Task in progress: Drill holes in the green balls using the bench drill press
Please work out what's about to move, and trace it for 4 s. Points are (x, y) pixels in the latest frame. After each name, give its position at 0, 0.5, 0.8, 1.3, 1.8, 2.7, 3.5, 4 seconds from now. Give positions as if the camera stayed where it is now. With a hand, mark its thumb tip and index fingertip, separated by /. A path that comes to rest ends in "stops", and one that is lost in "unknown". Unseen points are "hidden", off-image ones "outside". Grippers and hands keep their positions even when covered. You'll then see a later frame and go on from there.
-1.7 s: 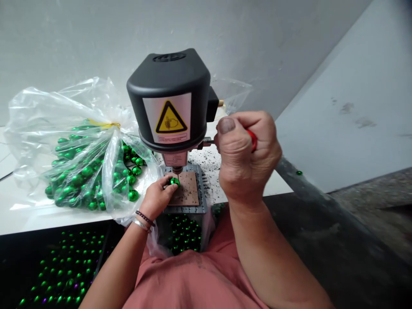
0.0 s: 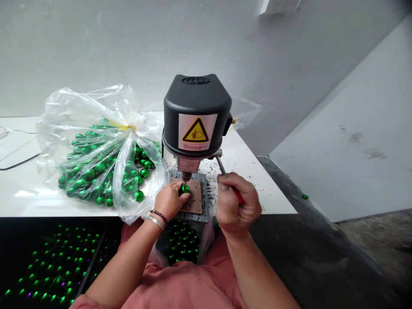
drill press lever with red handle: (236, 194) (259, 142) (258, 147) (258, 152) (258, 151) (257, 156) (258, 158) (257, 161)
shiny green ball: (185, 190) (179, 215) hidden hidden hidden hidden hidden hidden
shiny green ball: hidden hidden (165, 198) (172, 193) (173, 189) (183, 189) stops
left hand: (188, 194)/(185, 186) (184, 215)/(181, 203) (159, 180)/(171, 188) (172, 190)/(172, 188) (172, 185)/(175, 180) (186, 194)/(185, 183) (190, 195)/(185, 182) (189, 194)/(187, 185)
right hand: (222, 185)/(221, 179) (238, 127)/(231, 130) (238, 131)/(233, 136) (237, 135)/(234, 141) (237, 137)/(234, 141) (238, 143)/(235, 145) (237, 148)/(233, 150) (236, 151)/(234, 153)

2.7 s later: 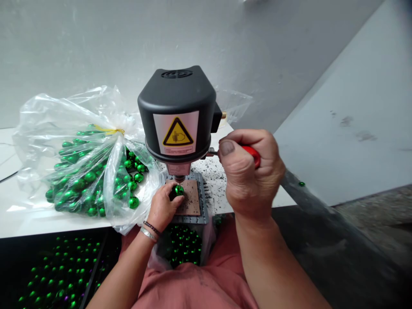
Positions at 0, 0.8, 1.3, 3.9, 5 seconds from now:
left hand: (182, 196)/(180, 185) (185, 198)/(180, 184) (184, 196)/(183, 186) (138, 196)/(133, 184) (177, 197)/(174, 186)
right hand: (226, 143)/(223, 145) (225, 148)/(222, 150) (225, 152)/(224, 154) (223, 135)/(225, 143) (223, 146)/(225, 149)

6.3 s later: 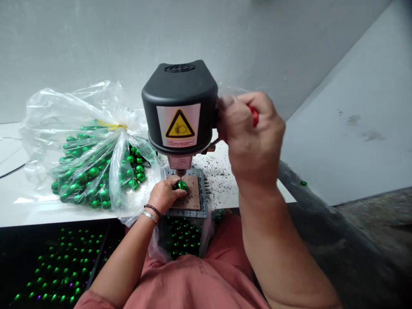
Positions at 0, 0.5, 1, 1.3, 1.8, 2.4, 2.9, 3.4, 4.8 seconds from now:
drill press lever with red handle: (250, 117) (235, 187) (231, 191) (225, 191) (238, 120) (247, 119) (244, 98) (245, 99) (237, 183)
shiny green ball: (182, 186) (182, 187) (181, 187) (181, 186) (177, 209) hidden hidden hidden hidden
shiny green ball: hidden hidden hidden hidden hidden (163, 200) (170, 191) (176, 185) (181, 187)
left hand: (185, 192)/(183, 185) (185, 192)/(183, 184) (184, 193)/(183, 185) (185, 193)/(183, 185) (180, 216)/(182, 205) (162, 192)/(165, 192) (170, 190)/(169, 186) (181, 187)/(176, 180) (185, 192)/(183, 181)
right hand: (226, 103)/(225, 122) (212, 178)/(217, 176) (215, 184)/(216, 184) (216, 185)/(215, 186) (228, 94)/(227, 117) (229, 104)/(229, 117) (227, 81)/(229, 106) (228, 78)/(232, 105) (216, 174)/(218, 177)

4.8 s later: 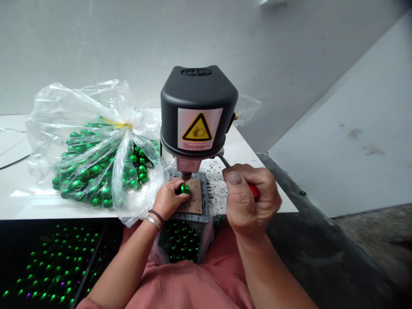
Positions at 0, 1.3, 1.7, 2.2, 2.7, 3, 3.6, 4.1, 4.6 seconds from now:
drill press lever with red handle: (250, 189) (242, 112) (240, 108) (244, 103) (249, 106) (251, 105) (249, 107) (253, 106) (257, 108)
shiny green ball: (184, 190) (180, 217) hidden hidden hidden hidden hidden hidden hidden
shiny green ball: hidden hidden hidden (148, 179) (172, 189) (162, 189) (146, 188) (158, 183) (180, 186)
shiny green ball: hidden hidden hidden (143, 195) (163, 207) (160, 205) (154, 200) (150, 196) hidden
left hand: (188, 195)/(186, 183) (184, 222)/(184, 206) (147, 178)/(145, 170) (148, 179)/(152, 174) (168, 186)/(173, 180) (168, 187)/(165, 180) (149, 190)/(146, 185) (158, 182)/(158, 177) (185, 191)/(183, 182)
right hand: (228, 178)/(230, 182) (244, 79)/(229, 102) (249, 77)/(228, 91) (253, 79)/(235, 97) (254, 82)/(240, 102) (255, 85)/(241, 101) (258, 85)/(244, 103) (256, 86)/(244, 102) (259, 85)/(250, 105)

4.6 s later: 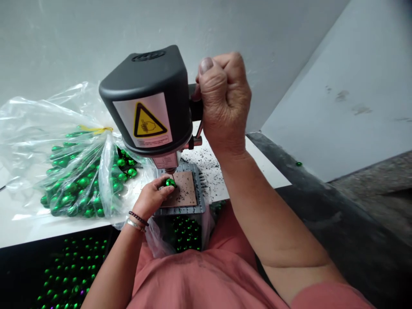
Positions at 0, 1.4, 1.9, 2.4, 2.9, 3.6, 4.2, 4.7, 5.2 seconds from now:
drill press lever with red handle: (214, 88) (224, 86) (227, 157) (217, 181) (220, 173) (223, 94) (227, 100) (228, 97) (232, 98)
shiny green ball: (169, 183) (175, 184) (176, 185) (176, 185) (175, 186) (164, 210) hidden hidden hidden
shiny green ball: hidden hidden hidden hidden hidden hidden (150, 211) (159, 195) (172, 184)
left hand: (174, 187)/(173, 178) (180, 188)/(174, 189) (179, 190)/(175, 189) (179, 190)/(175, 188) (179, 190)/(176, 190) (163, 219)/(169, 200) (138, 190)/(156, 196) (160, 192)/(160, 187) (176, 187)/(172, 177)
right hand: (207, 61)/(206, 87) (205, 66)/(205, 91) (206, 139)/(202, 143) (207, 175)/(195, 159) (209, 165)/(198, 151) (205, 78)/(190, 80) (204, 78)/(193, 85) (204, 74)/(193, 84) (209, 76)/(199, 93)

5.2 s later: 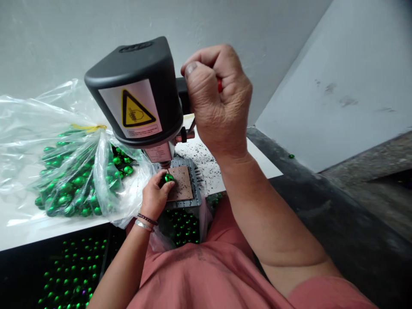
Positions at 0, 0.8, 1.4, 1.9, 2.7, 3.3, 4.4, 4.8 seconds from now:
drill press lever with red handle: (218, 86) (213, 164) (208, 175) (210, 107) (201, 101) (206, 109) (213, 110) (220, 107)
shiny green ball: hidden hidden hidden hidden hidden (136, 174) (159, 179) (162, 183)
left hand: (172, 182)/(168, 172) (175, 185)/(174, 174) (175, 185)/(173, 174) (173, 186)/(171, 177) (134, 171)/(131, 165) (130, 169)/(140, 174) (166, 181)/(163, 177) (167, 186)/(163, 177)
right hand: (195, 64)/(186, 81) (196, 158)/(186, 140) (198, 170)/(190, 158) (195, 89)/(183, 88) (190, 76)/(186, 86) (194, 86)/(188, 95) (198, 88)/(190, 98) (201, 89)/(192, 101)

